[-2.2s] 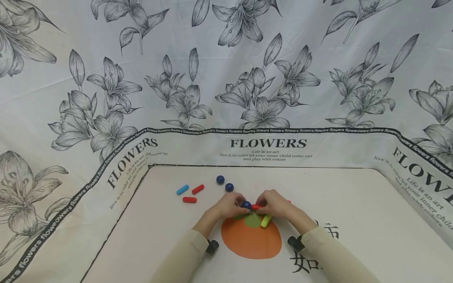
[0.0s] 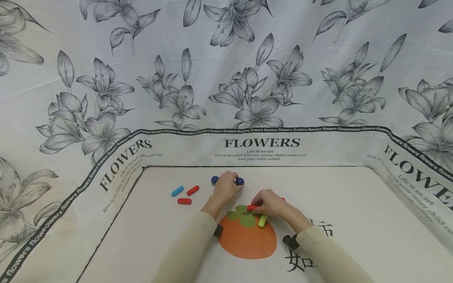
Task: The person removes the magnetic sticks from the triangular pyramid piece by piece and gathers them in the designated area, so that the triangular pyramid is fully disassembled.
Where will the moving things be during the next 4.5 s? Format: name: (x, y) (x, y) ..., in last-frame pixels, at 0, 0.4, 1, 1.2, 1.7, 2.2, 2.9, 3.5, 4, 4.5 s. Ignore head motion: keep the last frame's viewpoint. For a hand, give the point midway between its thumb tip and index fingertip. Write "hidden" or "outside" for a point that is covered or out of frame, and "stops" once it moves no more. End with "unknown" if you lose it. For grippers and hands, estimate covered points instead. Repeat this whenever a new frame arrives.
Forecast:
red magnetic stick: (253, 208) (253, 208) (252, 209) (252, 209) (254, 209) (255, 207) (256, 208) (253, 207) (232, 207) (199, 204)
red magnetic stick: (283, 200) (282, 199) (281, 198) (281, 198) (277, 201) (274, 205) stops
left hand: (248, 184) (245, 182) (245, 180) (247, 189) (255, 212) (259, 210) (260, 210) (258, 210) (238, 211) (206, 207)
right hand: (258, 211) (258, 211) (259, 210) (260, 210) (269, 207) stops

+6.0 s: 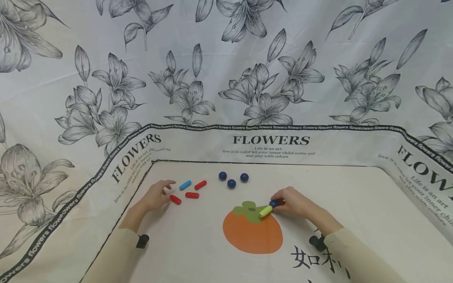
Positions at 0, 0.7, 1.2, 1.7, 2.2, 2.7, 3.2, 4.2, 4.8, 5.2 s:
yellow-green magnetic stick: (265, 211) (262, 210) (262, 208) (262, 208) (258, 204) (224, 200) (206, 201) (203, 201) stops
red magnetic stick: (280, 203) (289, 215) (288, 217) (287, 218) (287, 218) (287, 217) (286, 217) (278, 221) (266, 211) (264, 209)
left hand: (181, 190) (241, 204) (267, 210) (267, 210) (263, 207) (231, 202) (213, 203) (209, 205) (225, 202) (258, 209)

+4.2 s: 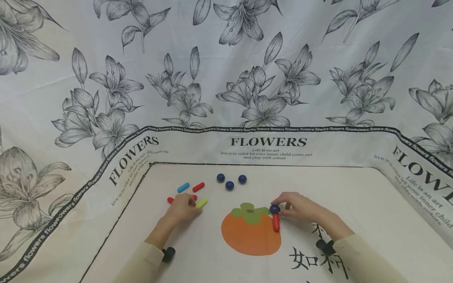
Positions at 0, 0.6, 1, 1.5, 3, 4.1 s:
red magnetic stick: (276, 222) (264, 212) (262, 210) (263, 209) (227, 214) (191, 220)
dark blue magnetic ball: (275, 209) (273, 206) (272, 205) (272, 205) (271, 205) (261, 189)
left hand: (207, 207) (223, 204) (256, 210) (269, 212) (235, 216) (198, 221)
right hand: (281, 209) (276, 209) (276, 208) (276, 208) (276, 207) (267, 190)

